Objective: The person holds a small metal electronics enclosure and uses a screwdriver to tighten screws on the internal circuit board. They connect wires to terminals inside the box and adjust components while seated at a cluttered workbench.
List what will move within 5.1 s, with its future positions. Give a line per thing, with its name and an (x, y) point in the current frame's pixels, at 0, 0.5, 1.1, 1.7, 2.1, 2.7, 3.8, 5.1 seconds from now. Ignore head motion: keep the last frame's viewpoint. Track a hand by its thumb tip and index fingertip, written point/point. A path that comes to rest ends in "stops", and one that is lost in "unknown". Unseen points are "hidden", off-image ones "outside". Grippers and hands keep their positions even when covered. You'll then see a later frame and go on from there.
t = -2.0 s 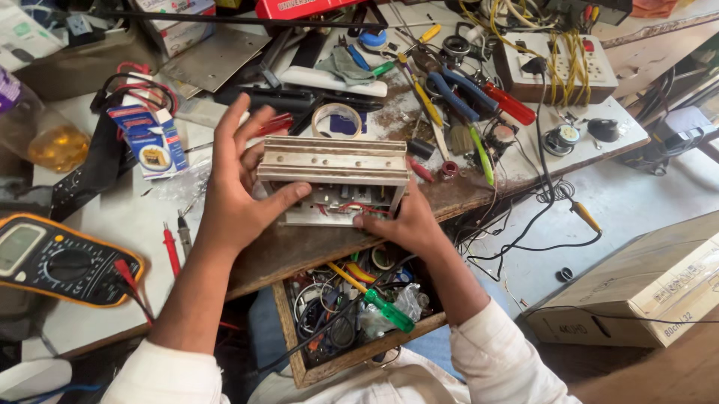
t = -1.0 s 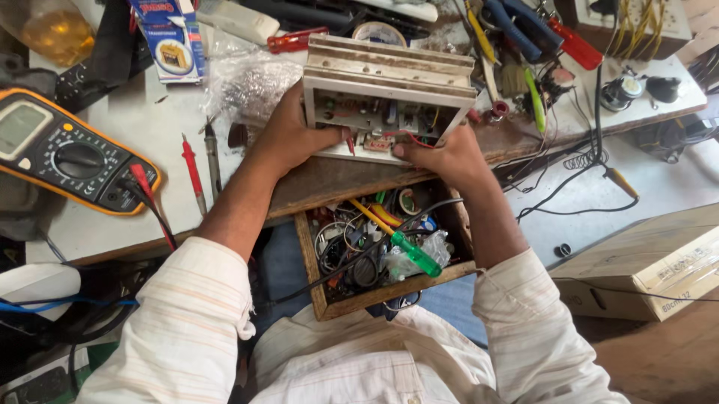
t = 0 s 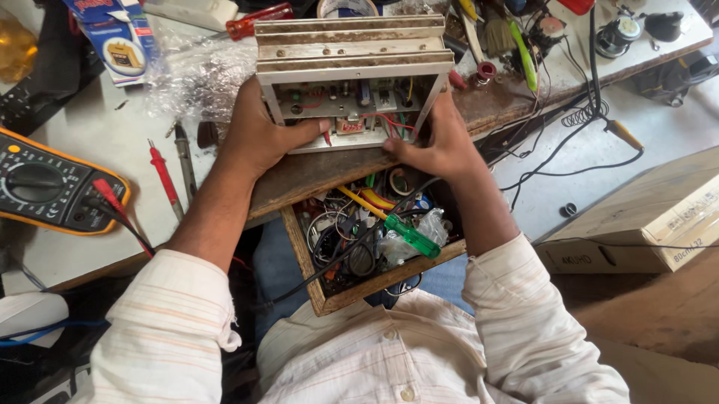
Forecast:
open metal electronics enclosure: (352, 81) (357, 79) (372, 72) (370, 77) (370, 78) (365, 79) (370, 78) (370, 80)
left hand: (336, 121)/(307, 65) (319, 123)/(300, 69) (330, 110)/(299, 25) (346, 122)/(299, 25) (344, 116)/(298, 27) (341, 120)/(310, 43) (334, 119)/(299, 44) (331, 123)/(299, 61)
right hand: (382, 147)/(403, 69) (372, 135)/(429, 83) (364, 130)/(465, 73) (359, 126)/(472, 58) (360, 128)/(472, 61) (364, 123)/(460, 62) (394, 128)/(452, 68) (392, 121)/(429, 81)

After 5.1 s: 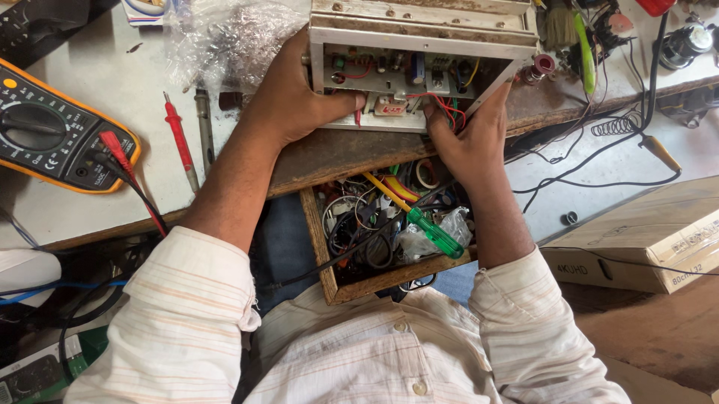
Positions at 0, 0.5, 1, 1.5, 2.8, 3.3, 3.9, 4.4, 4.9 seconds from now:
open metal electronics enclosure: (418, 58) (415, 60) (409, 59) (412, 60) (371, 57) (315, 77) (304, 88) (318, 104) (399, 58)
left hand: (368, 100)/(342, 25) (373, 106)/(354, 27) (369, 105)/(352, 36) (367, 105)/(354, 36) (358, 109)/(335, 35) (333, 62)/(318, 4) (287, 36)/(296, 3) outside/(271, 8) (438, 235)/(459, 216)
right hand: (433, 107)/(482, 68) (432, 112)/(442, 82) (434, 127)/(435, 78) (423, 120)/(428, 91) (413, 110)/(425, 79) (637, 105)/(682, 69) (583, 89)/(584, 76) (569, 69)/(575, 61) (476, 235)/(470, 222)

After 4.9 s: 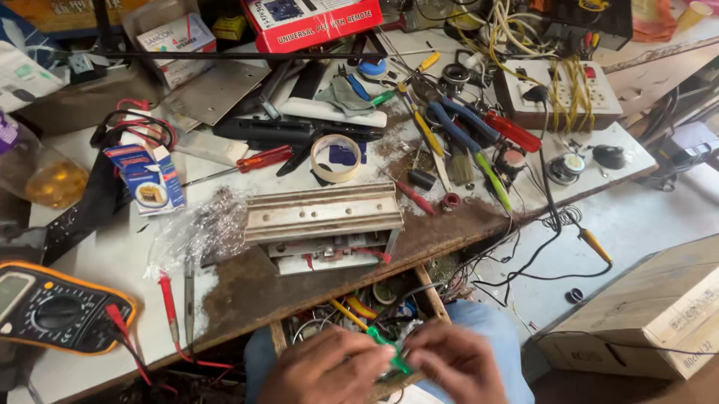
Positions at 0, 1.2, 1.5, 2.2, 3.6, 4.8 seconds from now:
open metal electronics enclosure: (326, 224) (326, 224) (326, 224) (326, 224) (326, 224) (341, 225)
small metal screw: hidden outside (406, 395) (405, 365) hidden (382, 355)
left hand: (367, 365)/(379, 348) outside (397, 401)/(395, 392) (399, 371)/(395, 361) (397, 387)/(412, 380) (361, 260)/(334, 182)
right hand: (420, 353)/(414, 340) outside outside/(421, 389) (411, 375)/(417, 361) outside (396, 367)/(388, 351)

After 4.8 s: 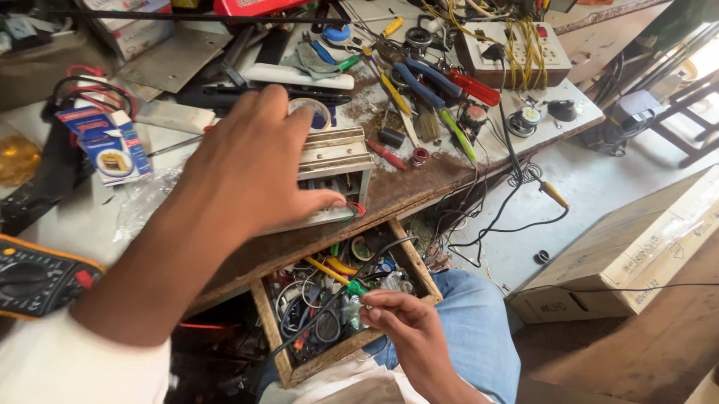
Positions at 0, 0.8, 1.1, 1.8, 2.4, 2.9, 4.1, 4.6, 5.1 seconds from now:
open metal electronics enclosure: (315, 177) (339, 214) (339, 221) (328, 222) (344, 227) (345, 229) (310, 179) (325, 176) (338, 178)
left hand: (335, 200)/(303, 125) (372, 247)/(337, 184) (357, 245)/(334, 194) (323, 243)/(325, 189) (327, 243)/(330, 197) (338, 249)/(336, 199) (311, 253)/(310, 217) (304, 267)/(307, 262) (324, 258)/(328, 270)
right hand: (377, 314)/(369, 301) (362, 264)/(361, 246) (359, 253)/(355, 241) (358, 243)/(352, 231) (372, 248)/(364, 240) (380, 256)/(364, 237) (349, 269)/(343, 243) (357, 258)/(348, 237) (371, 258)/(365, 228)

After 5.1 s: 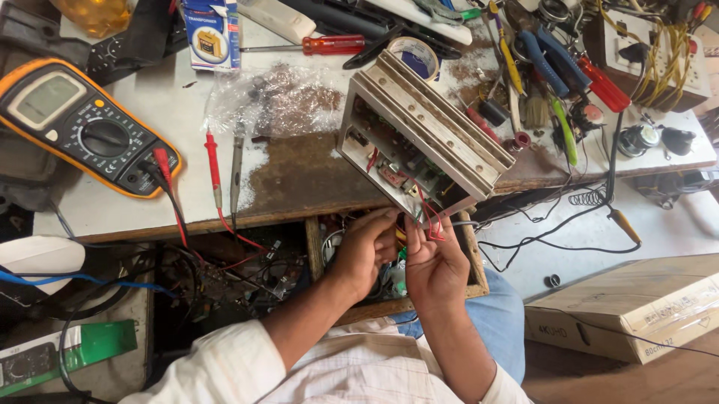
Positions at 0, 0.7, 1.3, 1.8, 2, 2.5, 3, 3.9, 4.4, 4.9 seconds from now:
open metal electronics enclosure: (421, 137) (419, 140) (419, 140) (422, 140) (423, 138) (426, 145) (430, 154) (443, 160) (427, 175) (417, 180)
left hand: (389, 214)/(391, 228) (409, 206)/(419, 208) (402, 224)/(418, 226) (405, 212)/(415, 206) (410, 208)/(418, 197) (415, 215)/(421, 212) (424, 211)/(430, 207) (432, 217)/(429, 205) (408, 222)/(415, 211) (420, 220)/(426, 212)
right hand: (438, 230)/(435, 198) (422, 237)/(447, 201) (422, 240)/(468, 178) (412, 235)/(445, 177) (410, 223)/(449, 177) (422, 209)/(438, 194) (439, 203)/(446, 189) (445, 212)/(450, 198) (440, 222)/(447, 201) (436, 222)/(441, 197)

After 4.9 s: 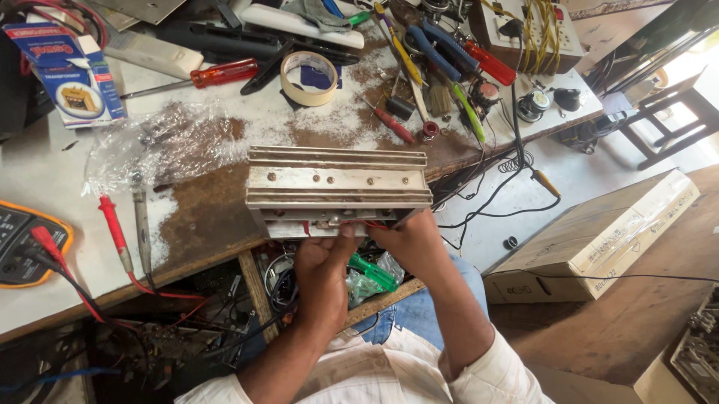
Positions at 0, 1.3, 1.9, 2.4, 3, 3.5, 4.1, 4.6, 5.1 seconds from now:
open metal electronics enclosure: (338, 191) (361, 169) (359, 168) (348, 170) (292, 176) (321, 163) (335, 164) (337, 155) (338, 157)
left hand: (349, 230)/(355, 220) (335, 223)/(354, 218) (329, 225)/(350, 219) (320, 226)/(342, 213) (308, 228)/(322, 213) (319, 219)/(336, 212) (327, 219)/(342, 209) (331, 216)/(346, 209) (328, 211)/(342, 214)
right hand: (367, 227)/(365, 202) (341, 218)/(360, 195) (356, 229)/(373, 192) (365, 273)/(365, 263) (464, 161)/(459, 149) (454, 127)/(459, 124) (356, 217)/(352, 198) (359, 212)/(354, 197) (355, 240)/(354, 227)

